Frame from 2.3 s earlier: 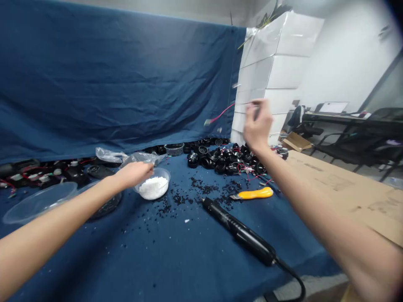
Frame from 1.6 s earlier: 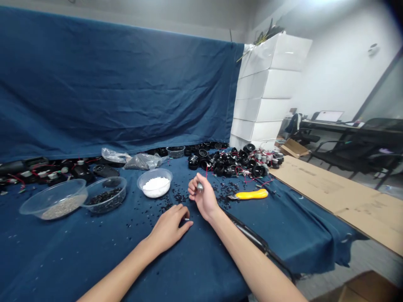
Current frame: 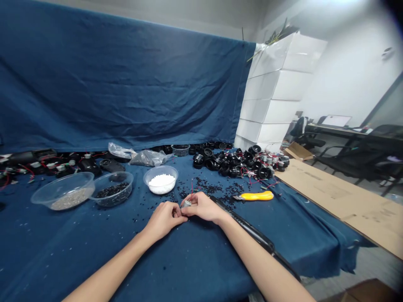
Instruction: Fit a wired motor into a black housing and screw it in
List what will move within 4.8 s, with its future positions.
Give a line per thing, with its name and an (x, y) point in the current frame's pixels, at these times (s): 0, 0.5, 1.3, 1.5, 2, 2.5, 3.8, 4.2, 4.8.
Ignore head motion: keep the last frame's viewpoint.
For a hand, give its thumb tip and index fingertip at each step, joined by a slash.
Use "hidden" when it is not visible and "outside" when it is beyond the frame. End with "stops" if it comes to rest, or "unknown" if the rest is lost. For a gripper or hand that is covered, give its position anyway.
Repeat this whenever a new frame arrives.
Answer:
left hand: (187, 218)/(179, 222) (186, 218)/(177, 221) (185, 218)/(178, 221) (184, 218)/(182, 214) (181, 221)/(185, 209) (180, 221)/(182, 211) (177, 220)/(185, 208) (178, 220)/(185, 209) (182, 220)/(183, 212)
right hand: (180, 212)/(182, 209) (177, 213)/(187, 213) (178, 215)/(188, 212) (178, 215)/(187, 212) (177, 216)/(186, 213) (175, 218)/(182, 213) (175, 215)/(184, 214) stops

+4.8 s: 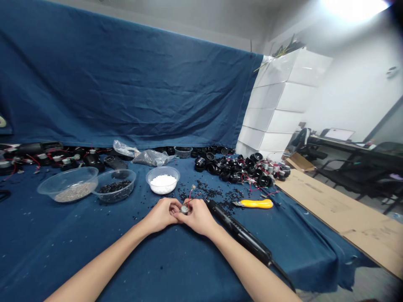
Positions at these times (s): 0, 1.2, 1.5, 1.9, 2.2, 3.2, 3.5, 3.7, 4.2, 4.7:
left hand: (181, 221)/(183, 213) (180, 223)/(184, 213) (179, 225)/(184, 215) (182, 224)/(186, 208) (181, 224)/(189, 206) (182, 225)/(187, 210) (181, 224)/(187, 210) (181, 224)/(186, 210) (181, 224)/(187, 210) (182, 223)/(184, 214)

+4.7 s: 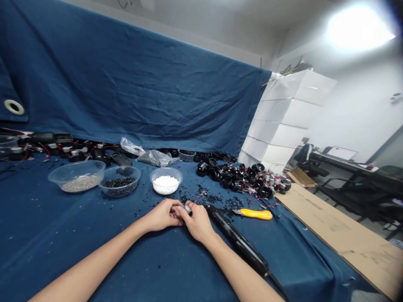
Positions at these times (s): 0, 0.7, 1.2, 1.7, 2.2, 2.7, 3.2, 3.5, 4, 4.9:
left hand: (182, 224)/(185, 215) (182, 224)/(183, 217) (182, 224)/(184, 217) (181, 224)/(185, 217) (181, 224)/(184, 218) (182, 223)/(181, 223) (181, 223)/(181, 225) (178, 224)/(182, 227) (179, 220)/(178, 222) (179, 219)/(180, 223)
right hand: (178, 208)/(183, 216) (175, 212)/(178, 214) (175, 214)/(176, 213) (173, 216)/(174, 213) (172, 215)/(174, 213) (183, 201)/(189, 213) stops

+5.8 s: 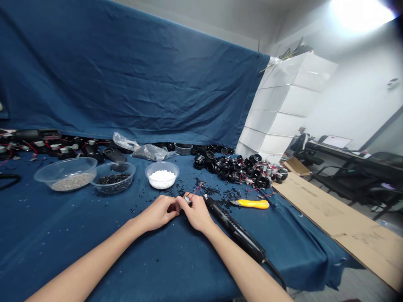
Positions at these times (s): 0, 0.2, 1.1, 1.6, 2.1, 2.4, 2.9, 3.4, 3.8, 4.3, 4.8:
small silver motor with red wires: (187, 200) (187, 200) (183, 203) (182, 204) (179, 204) (180, 203) (179, 203) (178, 205) (178, 205) hidden hidden
left hand: (177, 212)/(178, 216) (178, 212)/(178, 216) (176, 213)/(179, 207) (177, 214)/(178, 206) (177, 217)/(178, 206) (177, 217)/(178, 205) (177, 216)/(178, 206) (176, 215)/(180, 205) (173, 211)/(178, 204) (171, 211)/(174, 201) (170, 210)/(174, 202)
right hand: (178, 198)/(185, 208) (178, 198)/(184, 208) (174, 204)/(178, 210) (172, 206)/(179, 208) (169, 207)/(177, 206) (170, 205)/(178, 206) (172, 205)/(178, 205) (172, 206)/(178, 204) (176, 208)/(179, 201) (175, 209)/(178, 198) (176, 208)/(178, 197)

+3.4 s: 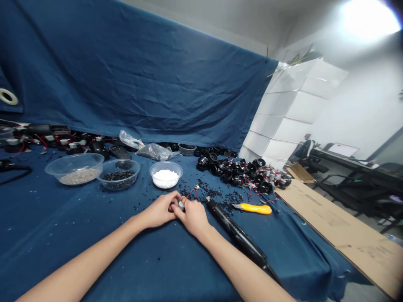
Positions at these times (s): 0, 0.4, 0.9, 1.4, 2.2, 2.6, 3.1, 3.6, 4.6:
small silver motor with red wires: (181, 205) (182, 205) hidden hidden hidden hidden (187, 200) (187, 195) (185, 201)
left hand: (179, 215)/(183, 206) (176, 211)/(181, 204) (174, 211)/(177, 201) (174, 209)/(177, 202) (176, 209)/(176, 205) (179, 210)/(177, 205) (186, 209)/(181, 205) (186, 202)/(183, 206) (182, 208)/(184, 205)
right hand: (175, 206)/(181, 204) (179, 208)/(182, 201) (179, 209)/(181, 198) (179, 208)/(181, 197) (180, 207)/(182, 202) (182, 207)/(183, 204) (188, 194)/(186, 204) (189, 191)/(187, 201) (179, 202)/(182, 209)

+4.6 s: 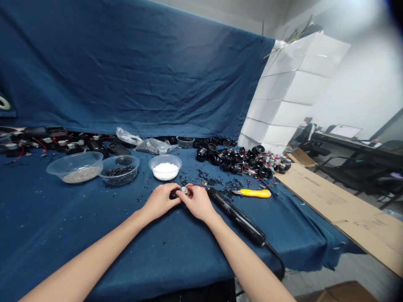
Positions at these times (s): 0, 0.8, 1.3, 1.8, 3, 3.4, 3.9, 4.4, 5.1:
small silver motor with red wires: (184, 190) (192, 182) (195, 203) (198, 227) (195, 229) (209, 209) (195, 201) (192, 204) hidden
small white plastic gear: hidden (183, 184) hidden hidden hidden (202, 218) hidden hidden hidden
left hand: (181, 197)/(184, 194) (184, 198)/(184, 184) (177, 188)/(178, 181) (176, 183)/(176, 179) (174, 188)/(177, 183) (176, 187)/(178, 187) (187, 207)/(195, 199) (187, 212)/(187, 203) (183, 209)/(185, 205)
right hand: (178, 192)/(182, 198) (187, 182)/(188, 186) unknown

